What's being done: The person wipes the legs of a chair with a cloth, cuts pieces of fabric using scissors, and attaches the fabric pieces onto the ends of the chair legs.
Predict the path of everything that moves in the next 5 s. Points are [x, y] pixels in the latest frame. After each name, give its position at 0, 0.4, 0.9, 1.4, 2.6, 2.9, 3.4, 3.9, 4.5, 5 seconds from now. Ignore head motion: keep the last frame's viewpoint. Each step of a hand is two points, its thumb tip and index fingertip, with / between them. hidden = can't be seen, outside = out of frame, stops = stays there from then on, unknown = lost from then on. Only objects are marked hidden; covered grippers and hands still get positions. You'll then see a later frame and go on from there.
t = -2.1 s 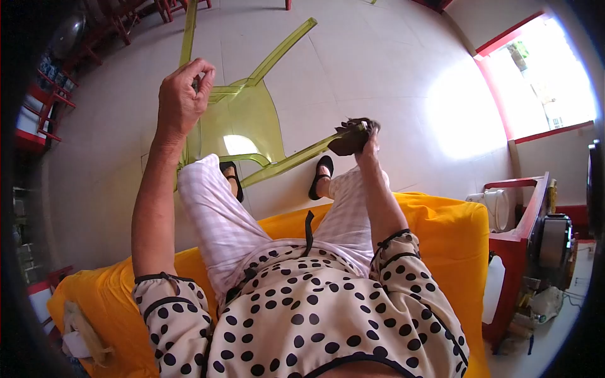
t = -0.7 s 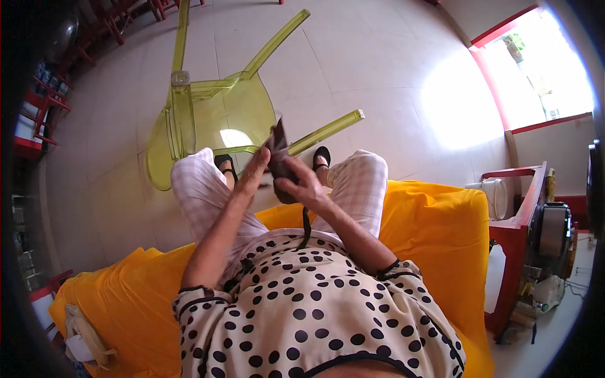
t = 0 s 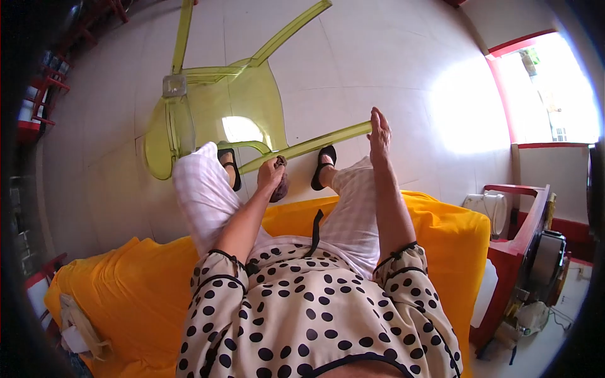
transparent green plastic chair: [227, 111] [245, 97] [271, 87] [270, 79] [293, 69] [295, 71] [308, 66] [317, 65] [287, 85] [235, 134]
dark brown cloth: [280, 183] [278, 150] [332, 159] [326, 147] [299, 168] [334, 157] [298, 164] [346, 148] [291, 179] [301, 184]
left hand: [280, 166]/[278, 163] [303, 151]/[306, 146] [340, 143]/[339, 140] [325, 146]/[332, 135] [307, 151]/[312, 144] [331, 145]/[335, 134] [307, 151]/[310, 146] [344, 139]/[351, 130] [293, 155]/[294, 152] [334, 150]/[352, 121]
right hand: [375, 114]/[373, 110] [371, 116]/[368, 113] [371, 117]/[369, 113] [371, 118]/[370, 114] [369, 117]/[369, 113] [368, 116]/[368, 112] [369, 117]/[370, 112] [371, 115]/[370, 112] [384, 118]/[381, 114] [324, 170]/[311, 166]

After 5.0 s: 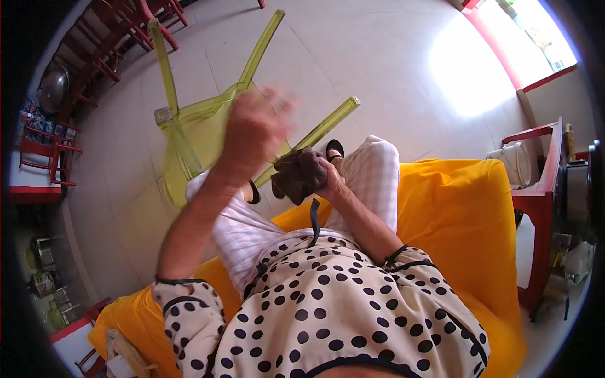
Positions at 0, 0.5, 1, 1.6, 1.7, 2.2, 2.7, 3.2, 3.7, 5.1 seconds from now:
transparent green plastic chair: [208, 137] [227, 110] [234, 101] [228, 116] [228, 117] [227, 129] stops
dark brown cloth: [298, 175] [324, 147] [322, 132] [318, 147] [308, 156] [351, 98] [367, 94] [319, 142] [279, 169] [282, 173]
left hand: [291, 127]/[295, 99] [205, 81]/[206, 82] [204, 82]/[209, 78] [192, 89]/[198, 84] [192, 87]/[198, 83] [188, 89]/[194, 84] [236, 100]/[230, 73] [288, 146]/[287, 130] [273, 152]/[277, 151] [282, 164]/[277, 162]
right hand: [315, 157]/[303, 156] [334, 139]/[325, 138] [334, 121]/[320, 118] [328, 139]/[320, 137] [324, 143]/[315, 143] [365, 88]/[356, 84] [404, 85]/[373, 77] [351, 121]/[347, 113] [538, 154]/[544, 150] [558, 198]/[562, 197]

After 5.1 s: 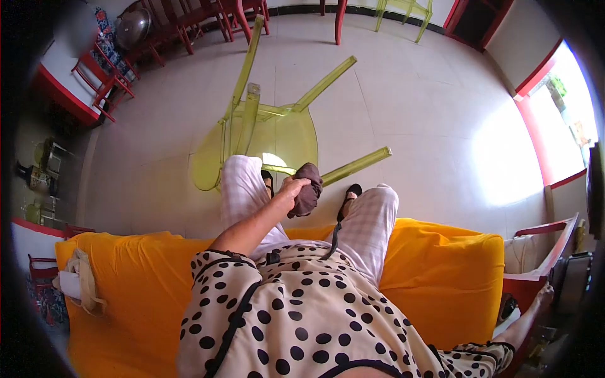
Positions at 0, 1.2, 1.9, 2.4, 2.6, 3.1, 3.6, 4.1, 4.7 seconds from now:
transparent green plastic chair: [269, 140] [269, 140] [268, 127] [269, 131] [270, 132] [270, 132] [270, 133] [270, 136] [274, 131]
dark brown cloth: [306, 189] [312, 163] [322, 163] [324, 169] [327, 169] [331, 165] [338, 168] [342, 171] [348, 162]
black scissors: hidden [399, 170] [329, 180] [332, 180] [336, 184] [334, 186] [338, 181] [332, 171] [341, 169]
left hand: [309, 181]/[306, 179] [315, 162]/[318, 158] [330, 156]/[334, 158] [327, 157]/[331, 167] [328, 166]/[330, 165] [327, 167]/[333, 163] [327, 178]/[332, 167] [328, 175]/[331, 178] [333, 170]/[333, 167]
right hand: [552, 284]/[555, 284] [386, 184]/[404, 156] [329, 197]/[332, 177] [339, 184]/[335, 181] [341, 184]/[333, 186] [342, 178]/[327, 186] [346, 173]/[334, 175] [339, 158]/[334, 165] [348, 159]/[344, 163]

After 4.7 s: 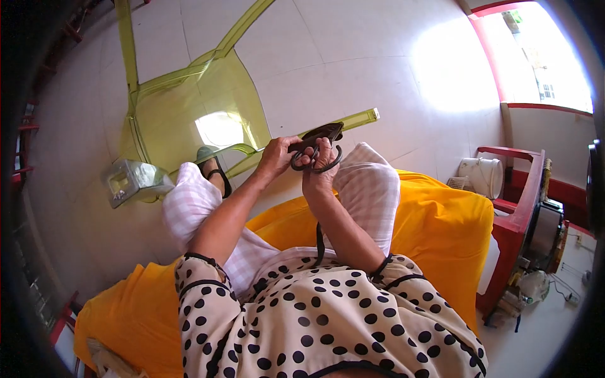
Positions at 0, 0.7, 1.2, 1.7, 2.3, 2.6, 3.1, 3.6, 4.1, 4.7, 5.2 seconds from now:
transparent green plastic chair: [199, 111] [199, 108] [194, 112] [193, 111] [193, 115] [196, 112] [192, 113] [191, 114] [189, 115] [182, 118] [184, 121]
dark brown cloth: [320, 135] [306, 138] [300, 142] [316, 138] [294, 147] [280, 151] [306, 142] [305, 142] [322, 137] [332, 133] [329, 137]
black scissors: [316, 154] [306, 151] [304, 154] [332, 155] [307, 160] [296, 157] [315, 159] [310, 161] [325, 158] [336, 151] [349, 140]
left hand: [301, 151]/[299, 144] [295, 155]/[293, 155] [284, 160]/[283, 157] [311, 162]/[312, 153] [293, 172]/[291, 165] [286, 168]/[283, 167] [291, 164]/[298, 156] [293, 158]/[296, 151] [302, 151]/[307, 143] [309, 158]/[314, 149] [313, 166]/[322, 158]
right hand: [324, 138]/[319, 144] [308, 139]/[305, 143] [306, 140]/[300, 146] [338, 141]/[331, 143] [306, 147]/[303, 151] [293, 146]/[291, 152] [317, 144]/[314, 147] [310, 148]/[305, 153] [332, 144]/[329, 141] [341, 139]/[340, 132] [353, 125]/[347, 126]

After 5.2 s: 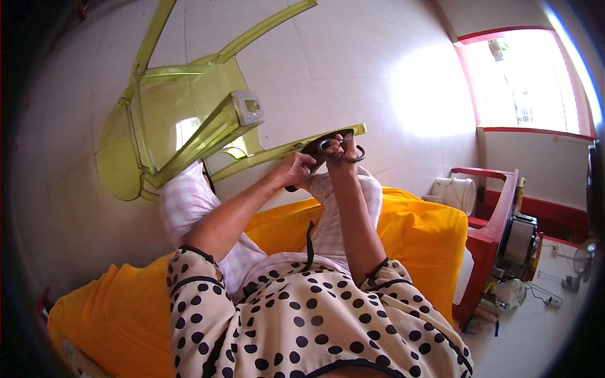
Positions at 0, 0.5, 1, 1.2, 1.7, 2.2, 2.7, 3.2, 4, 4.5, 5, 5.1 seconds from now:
dark brown cloth: [321, 146] [326, 142] [328, 141] [328, 142] [320, 145] [326, 142] [304, 150] [309, 148] [311, 146] [297, 149] [328, 141] [330, 140]
black scissors: [340, 150] [322, 157] [325, 156] [329, 158] [330, 157] [326, 157] [313, 162] [319, 164] [330, 153] [309, 158] [338, 152] [335, 150]
left hand: [304, 173]/[313, 166] [295, 162]/[302, 158] [298, 163]/[305, 159] [299, 163]/[305, 159] [297, 166]/[304, 162] [298, 161]/[303, 157] [289, 167]/[294, 166] [288, 165]/[292, 163] [287, 162]/[292, 161] [281, 161]/[284, 160] [299, 155]/[305, 153] [298, 154]/[305, 151]
right hand: [345, 137]/[340, 138] [332, 146]/[332, 141] [335, 143]/[335, 140] [337, 145]/[336, 145] [336, 143]/[330, 144] [333, 145]/[329, 144] [314, 151]/[311, 155] [321, 149]/[316, 151] [334, 139]/[331, 143] [309, 145]/[306, 149] [346, 140]/[341, 142] [342, 137]/[338, 139]

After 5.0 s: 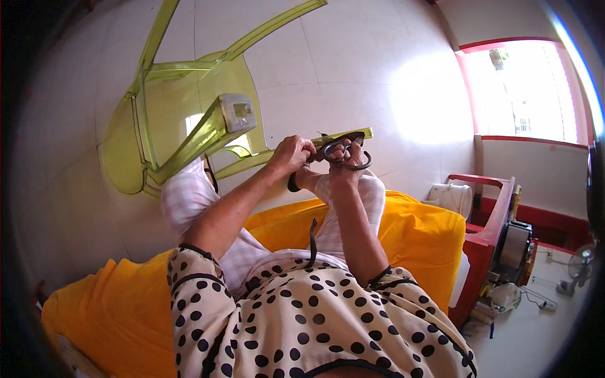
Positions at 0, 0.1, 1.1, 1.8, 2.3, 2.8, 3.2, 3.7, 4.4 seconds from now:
transparent green plastic chair: [193, 110] [191, 110] [196, 108] [196, 109] [200, 109] [198, 106] [199, 108] [224, 121] [224, 121]
dark brown cloth: [336, 143] [337, 141] [292, 160] [280, 164] [267, 162] [298, 154] [288, 158] [270, 187] [256, 192]
black scissors: [345, 153] [342, 152] [312, 169] [297, 167] [281, 168] [322, 165] [312, 165] [339, 228] [494, 236]
left hand: [307, 155]/[313, 153] [306, 154]/[312, 151] [297, 178]/[299, 180] [285, 180]/[284, 184] [276, 184]/[270, 185] [304, 171]/[303, 171] [294, 177]/[296, 176] [264, 164]/[268, 170] [242, 164]/[252, 164]
right hand: [353, 142]/[348, 143] [350, 139]/[345, 141] [313, 154]/[310, 158] [292, 157]/[291, 162] [278, 155]/[278, 159] [324, 151]/[320, 155] [310, 150]/[306, 157] [337, 217]/[324, 222] [492, 233]/[493, 231]

